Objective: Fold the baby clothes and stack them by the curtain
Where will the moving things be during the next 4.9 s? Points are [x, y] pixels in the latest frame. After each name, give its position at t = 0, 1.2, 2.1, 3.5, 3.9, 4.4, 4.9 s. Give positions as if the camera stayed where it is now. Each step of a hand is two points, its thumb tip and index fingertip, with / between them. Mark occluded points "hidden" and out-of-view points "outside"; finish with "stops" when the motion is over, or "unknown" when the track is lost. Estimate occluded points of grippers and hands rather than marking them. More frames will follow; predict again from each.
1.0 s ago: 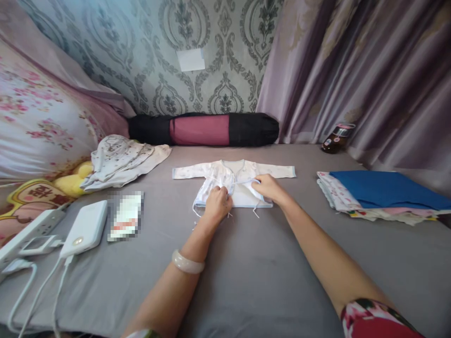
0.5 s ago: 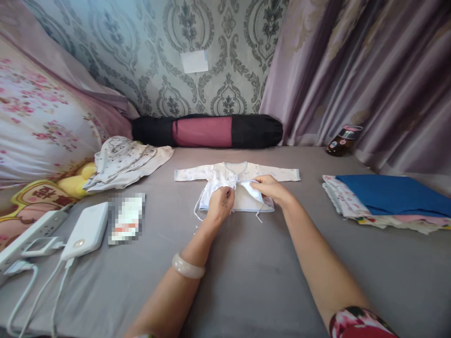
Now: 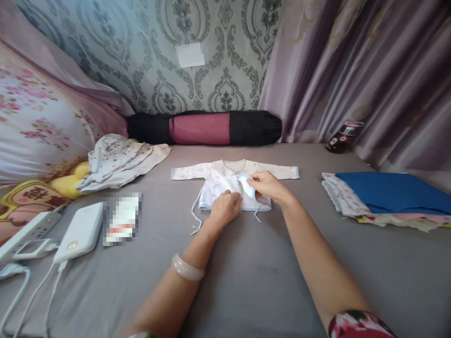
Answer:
left hand: [240, 199]/[240, 199] [232, 197]/[236, 194] [223, 193]/[215, 184] [229, 195]/[229, 199] [230, 198]/[228, 201] stops
right hand: [246, 181]/[245, 187] [266, 206]/[277, 209] [230, 174]/[233, 173] [242, 166]/[238, 164] [234, 176]/[235, 172] [243, 184]/[249, 175] [241, 181]/[243, 173]

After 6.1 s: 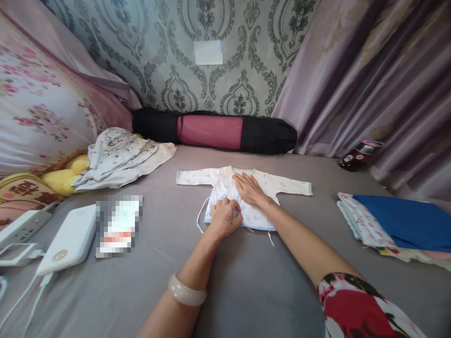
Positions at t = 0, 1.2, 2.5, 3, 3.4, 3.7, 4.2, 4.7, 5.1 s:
left hand: [239, 214]/[239, 211] [238, 214]/[238, 211] [225, 200]/[227, 201] [206, 203]/[202, 208] [199, 203]/[198, 205] [194, 193]/[192, 194] [175, 184]/[173, 185] [196, 178]/[195, 179] [226, 180]/[227, 180]
right hand: [236, 183]/[233, 177] [225, 171]/[223, 167] [248, 208]/[246, 193] [228, 223]/[224, 206] [215, 199]/[217, 186] [209, 198]/[216, 185] [199, 219]/[208, 201] [209, 228]/[203, 230] [273, 184]/[271, 182]

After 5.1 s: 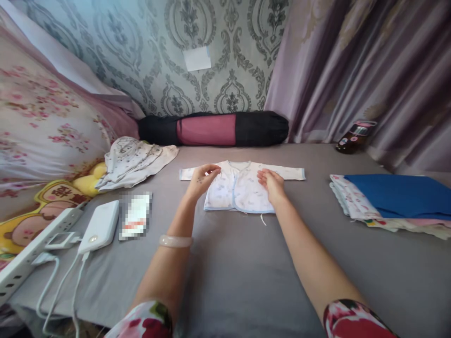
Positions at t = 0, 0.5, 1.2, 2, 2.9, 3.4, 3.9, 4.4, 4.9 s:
left hand: [219, 171]/[221, 171] [240, 175]/[242, 177] [257, 181]/[262, 179] [265, 178]/[264, 170] [271, 184]/[266, 166] [241, 178]/[240, 171] [236, 178]/[236, 167] [234, 180]/[241, 174] [235, 178]/[236, 169]
right hand: [265, 173]/[263, 170] [293, 173]/[291, 170] [293, 183]/[294, 179] [295, 172]/[297, 172] [285, 168]/[282, 162] [279, 166]/[279, 161] [250, 168]/[250, 165] [239, 178]/[241, 170] [239, 174]/[239, 167]

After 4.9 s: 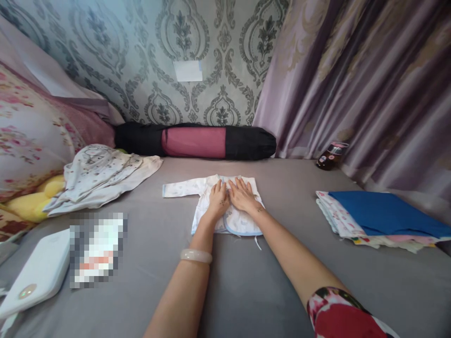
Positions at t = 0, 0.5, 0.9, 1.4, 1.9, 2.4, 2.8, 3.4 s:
left hand: [225, 194]/[226, 183] [226, 196]/[229, 185] [231, 197]/[231, 187] [233, 199]/[231, 187] [233, 200]/[230, 188] [233, 200]/[230, 188] [230, 200]/[230, 190] [204, 184]/[206, 182]
right hand: [230, 190]/[229, 181] [229, 190]/[228, 183] [237, 189]/[239, 181] [241, 187]/[247, 179] [246, 187]/[252, 180] [246, 194]/[247, 185] [243, 202]/[245, 191] [230, 211]/[232, 198]

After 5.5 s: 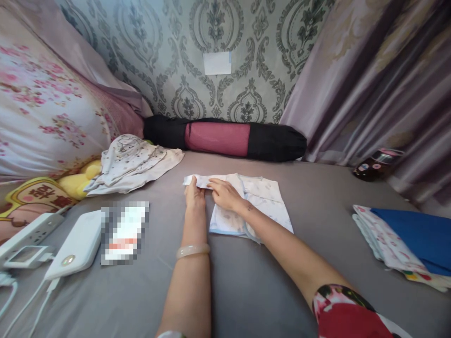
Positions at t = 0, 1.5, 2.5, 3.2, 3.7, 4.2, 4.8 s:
left hand: [194, 173]/[199, 177] [249, 179]/[250, 175] [226, 195]/[230, 181] [240, 193]/[242, 185] [242, 187]/[240, 182] [241, 188]/[239, 180] [240, 191]/[238, 181]
right hand: [215, 190]/[206, 186] [259, 178]/[249, 181] [261, 188]/[263, 183] [244, 190]/[241, 182] [246, 188]/[246, 181] [249, 187]/[253, 181] [257, 191]/[254, 183]

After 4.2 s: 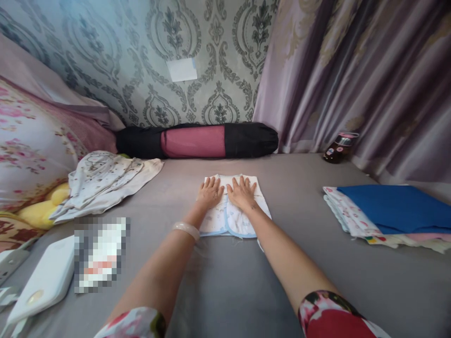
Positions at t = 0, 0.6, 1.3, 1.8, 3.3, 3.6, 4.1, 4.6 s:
white baby shirt with blue trim: [233, 205] [233, 205] [233, 205] [233, 205] [233, 206] [233, 206] [232, 195] [233, 188]
left hand: [222, 188]/[220, 180] [221, 190]/[220, 181] [228, 217]/[226, 203] [223, 234]/[221, 217] [193, 234]/[204, 221] [196, 228]/[206, 217] [203, 210]/[211, 204] [207, 189]/[212, 182]
right hand: [229, 185]/[234, 179] [237, 188]/[235, 181] [232, 211]/[238, 196] [234, 244]/[232, 222] [275, 233]/[264, 223] [273, 229]/[257, 217] [263, 208]/[252, 200] [257, 187]/[249, 178]

